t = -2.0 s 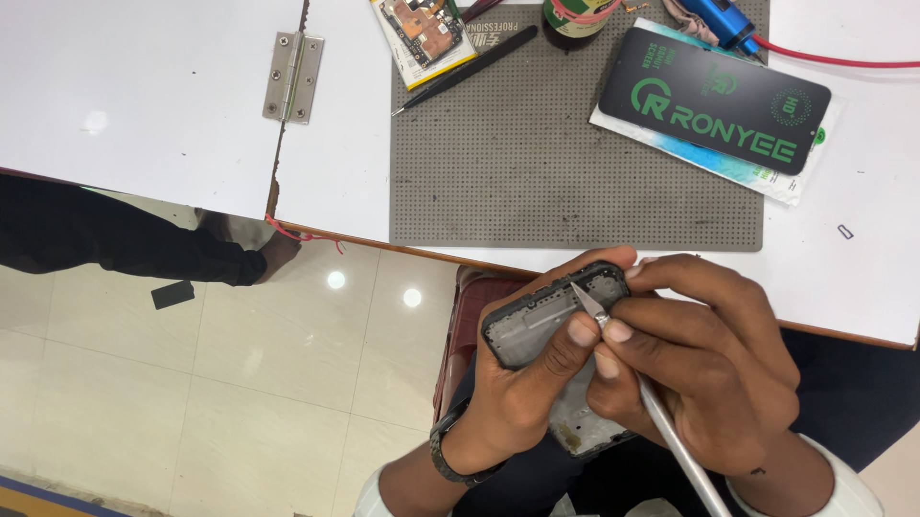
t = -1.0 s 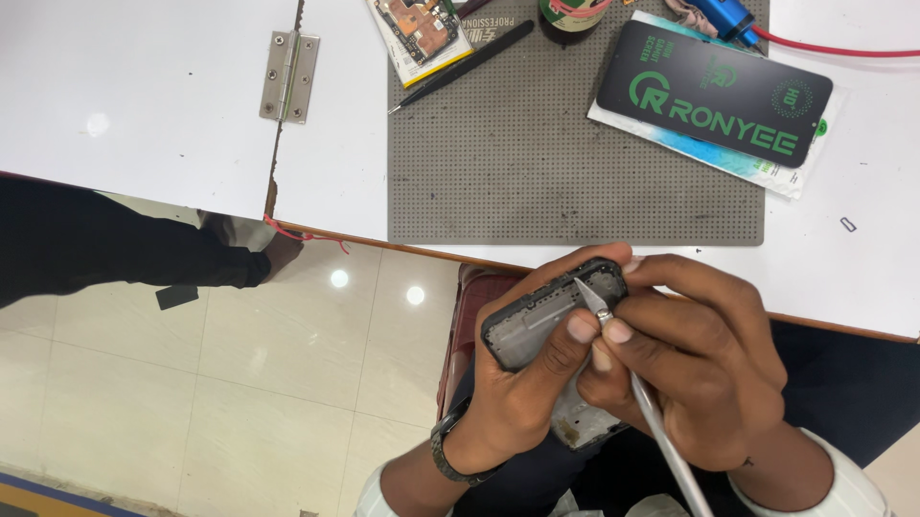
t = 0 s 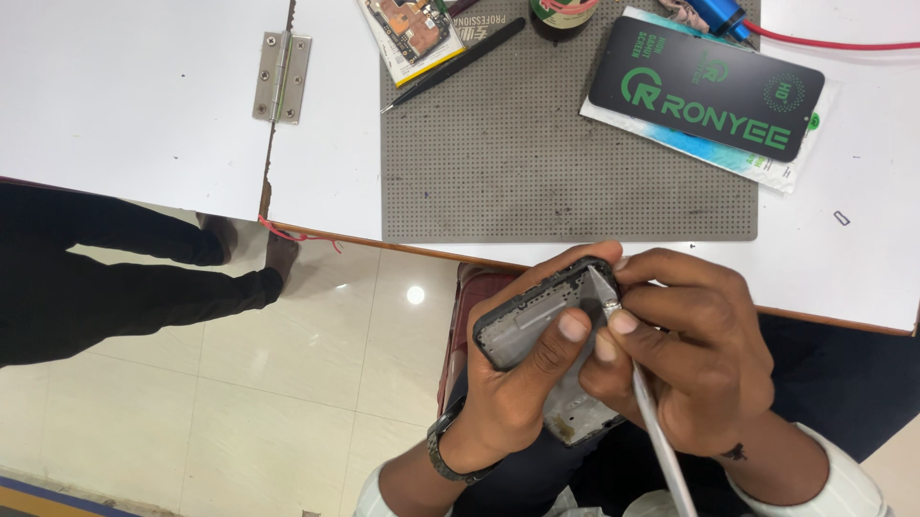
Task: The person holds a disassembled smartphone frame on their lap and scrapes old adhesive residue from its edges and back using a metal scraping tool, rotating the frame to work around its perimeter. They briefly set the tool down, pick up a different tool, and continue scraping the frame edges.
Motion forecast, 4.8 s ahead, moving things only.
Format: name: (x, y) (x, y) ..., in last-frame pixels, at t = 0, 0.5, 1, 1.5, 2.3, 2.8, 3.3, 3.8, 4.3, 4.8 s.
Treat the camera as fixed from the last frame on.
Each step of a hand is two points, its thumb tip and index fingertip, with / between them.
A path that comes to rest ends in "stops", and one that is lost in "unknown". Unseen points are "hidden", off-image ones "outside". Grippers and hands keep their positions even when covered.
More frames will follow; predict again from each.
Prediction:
gray smartphone frame: (563, 352) (563, 352) (563, 353) (574, 362) (559, 317) (554, 312) (562, 319) (557, 311) (558, 314) (562, 326)
silver craft knife: (644, 402) (649, 409) (628, 394) (685, 437) (598, 414) (595, 411) (598, 416) (606, 416) (605, 422) (610, 444)
left hand: (582, 319)/(600, 247) (575, 312)/(601, 254) (576, 310)/(598, 245) (504, 338)/(619, 267) (418, 297)/(588, 224) (424, 297)/(580, 234) (437, 295)/(599, 248) (423, 307)/(592, 245) (435, 305)/(602, 247) (408, 299)/(605, 248)
right hand: (578, 328)/(631, 318) (572, 318)/(611, 311) (564, 316)/(603, 310) (610, 384)/(657, 366) (523, 373)/(552, 347) (516, 371)/(549, 341) (519, 383)/(548, 350) (525, 381)/(548, 348) (532, 402)/(542, 363) (541, 425)/(556, 391)

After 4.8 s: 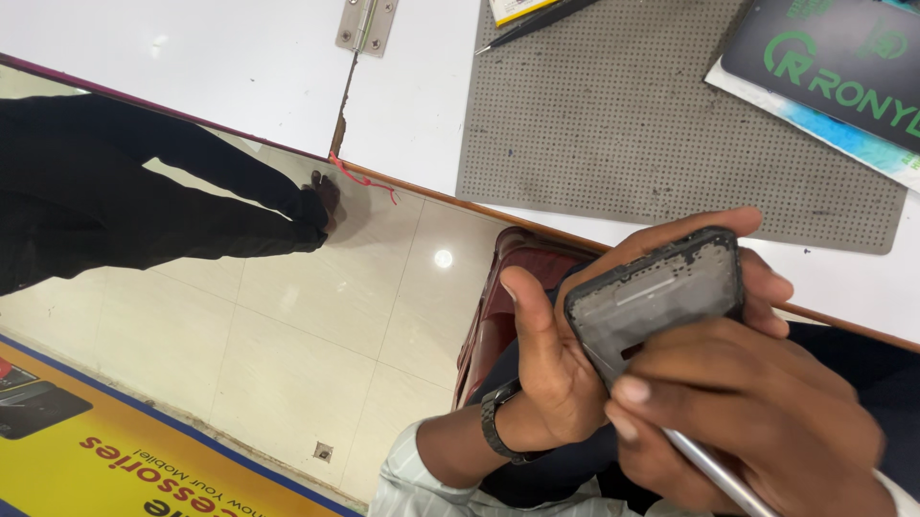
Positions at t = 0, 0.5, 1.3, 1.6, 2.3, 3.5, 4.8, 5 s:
gray smartphone frame: (661, 319) (746, 405) (696, 399) (713, 365) (502, 345) (572, 423) (608, 459) (611, 459)
silver craft knife: (699, 455) (904, 452) outside outside (774, 346) (737, 482) (732, 499) (737, 502)
left hand: (493, 264)/(721, 238) (668, 379)/(804, 237) (704, 358)/(798, 198) (612, 198)/(666, 78) (628, 350)/(587, 198) (638, 476)/(522, 390) (578, 455)/(572, 476) (580, 458)/(574, 484)
right hand: (614, 419)/(643, 388) (775, 427)/(852, 369) (800, 286)/(838, 256) (918, 204)/(919, 204) (665, 270)/(683, 260) (678, 391)/(713, 402) (664, 420)/(702, 419) (669, 422)/(710, 422)

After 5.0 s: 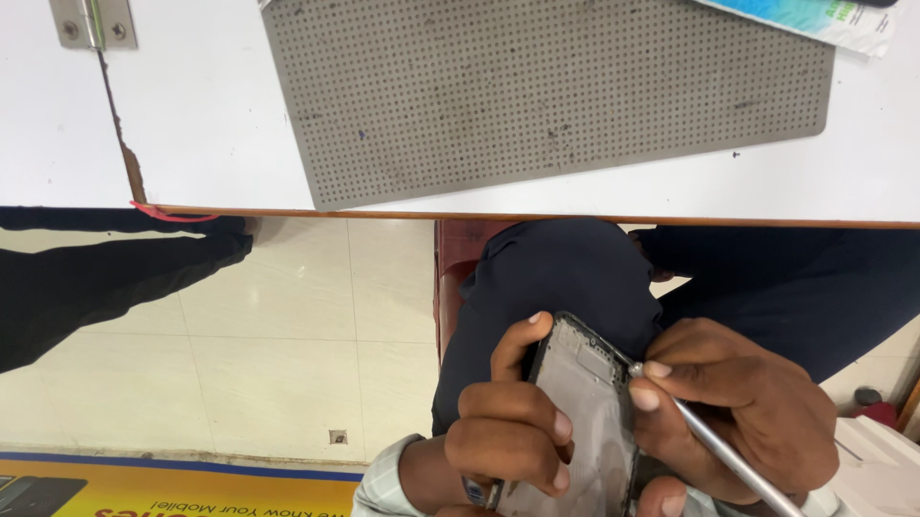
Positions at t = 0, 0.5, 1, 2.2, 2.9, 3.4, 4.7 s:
silver craft knife: (710, 438) (715, 436) (754, 421) (776, 398) (785, 407) (774, 402) (779, 412)
left hand: (545, 445)/(548, 466) (543, 468)/(561, 475) (566, 448)/(564, 467) (585, 469)/(575, 482) (569, 463)/(557, 488) (572, 481)/(564, 491) (606, 448)/(586, 465)
right hand: (628, 371)/(668, 359) (629, 378)/(657, 359) (645, 360)/(664, 350) (663, 357)/(683, 359) (669, 369)/(689, 371) (648, 352)/(663, 348) (637, 384)/(658, 359)

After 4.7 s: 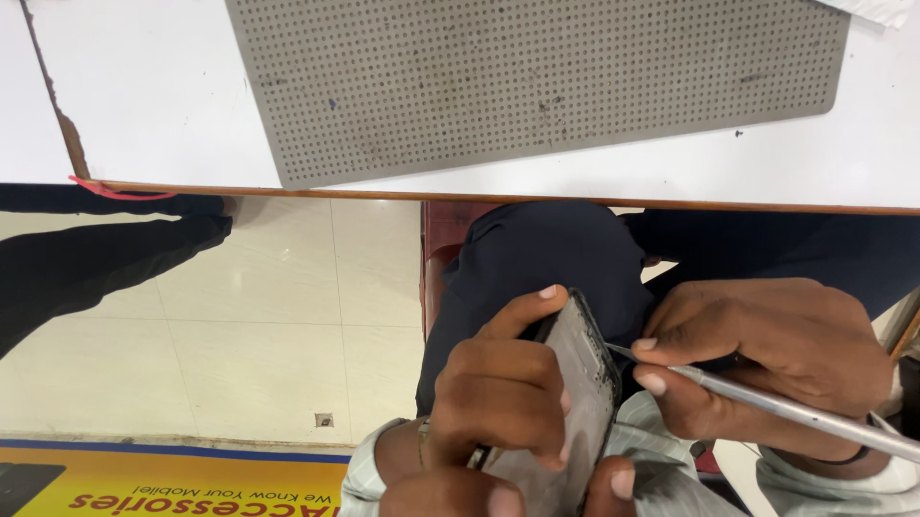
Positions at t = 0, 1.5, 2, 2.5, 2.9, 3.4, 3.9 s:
gray smartphone frame: (566, 428) (577, 429) (580, 429) (586, 425) (578, 438) (581, 431) (504, 440)
silver craft knife: (773, 405) (759, 412) (762, 384) (736, 416) (738, 420) (728, 411) (720, 402)
left hand: (594, 444)/(572, 461) (569, 440)/(554, 451) (578, 452)/(562, 459) (590, 445)/(572, 452) (638, 408)/(581, 441) (627, 436)/(585, 451) (526, 444)/(462, 424)
right hand: (627, 374)/(649, 349) (615, 342)/(639, 316) (608, 322)/(630, 300) (597, 337)/(632, 304) (596, 335)/(629, 305) (591, 337)/(628, 307) (574, 320)/(620, 294)

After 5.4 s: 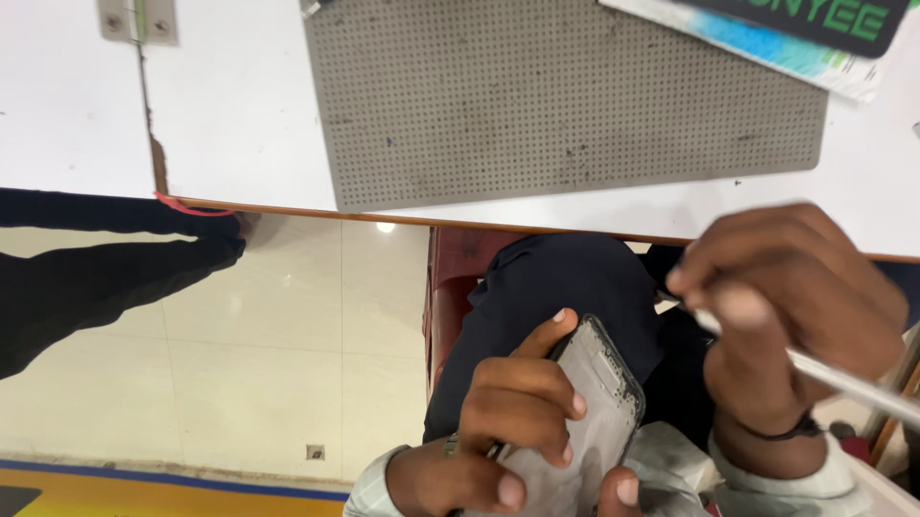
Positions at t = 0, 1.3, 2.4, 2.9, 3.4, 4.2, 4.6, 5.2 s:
gray smartphone frame: (575, 431) (507, 449) (514, 451) (574, 442) (578, 441) (579, 443) stops
silver craft knife: (812, 368) hidden (617, 74) stops
black tweezers: (316, 6) outside (776, 384) (724, 425) (730, 425) (716, 453) (696, 459) (700, 460)
left hand: (623, 445)/(521, 466) (611, 427)/(512, 401) (514, 446)/(488, 423) (636, 479)/(541, 467) (638, 499)/(526, 496) (558, 457)/(549, 471) (603, 464)/(552, 479) (557, 462)/(547, 477)
right hand: (701, 270)/(690, 277) outside (758, 402)/(740, 341) (667, 390)/(693, 367) (670, 397)/(695, 376) (646, 409)/(662, 384) (629, 432)/(642, 393) (641, 427)/(654, 394)

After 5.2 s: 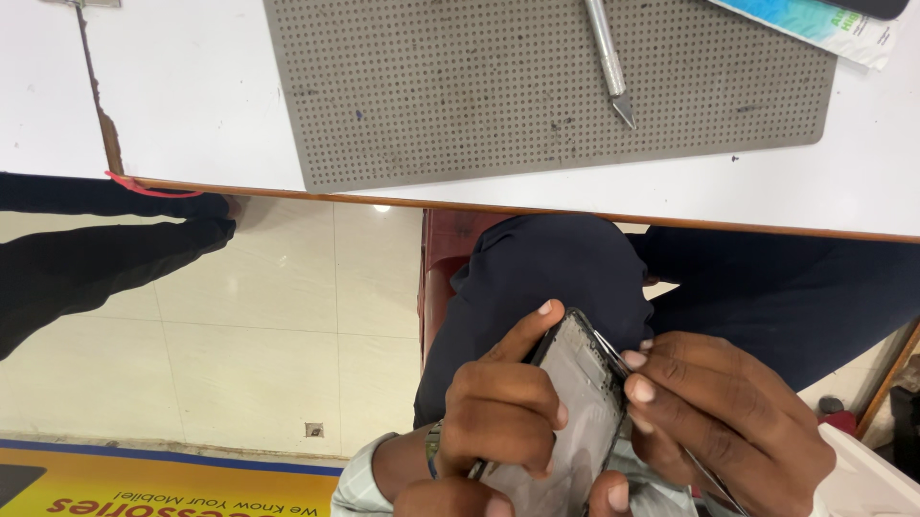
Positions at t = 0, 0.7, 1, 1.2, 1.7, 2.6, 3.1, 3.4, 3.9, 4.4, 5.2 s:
black tweezers: (681, 442) (704, 435) (718, 414) (720, 410) (713, 412) (692, 430) (673, 424) (668, 419) (668, 431) (682, 435) (671, 432)
left hand: (536, 445)/(528, 460) (564, 452)/(541, 464) (544, 430)/(520, 451) (587, 436)/(529, 454) (588, 434)/(497, 464) (603, 427)/(568, 456) (553, 461)/(542, 468) (582, 463)/(575, 469) (608, 436)/(554, 453) (590, 443)/(507, 458) (594, 451)/(527, 463)
right hand: (624, 409)/(638, 376) (643, 402)/(660, 375) (662, 384)/(661, 353) (666, 377)/(662, 352) (660, 383)/(660, 351) (637, 381)/(655, 358) (625, 386)/(657, 368) (612, 371)/(646, 355) (614, 384)/(646, 372) (635, 388)/(665, 379) (620, 390)/(656, 376)

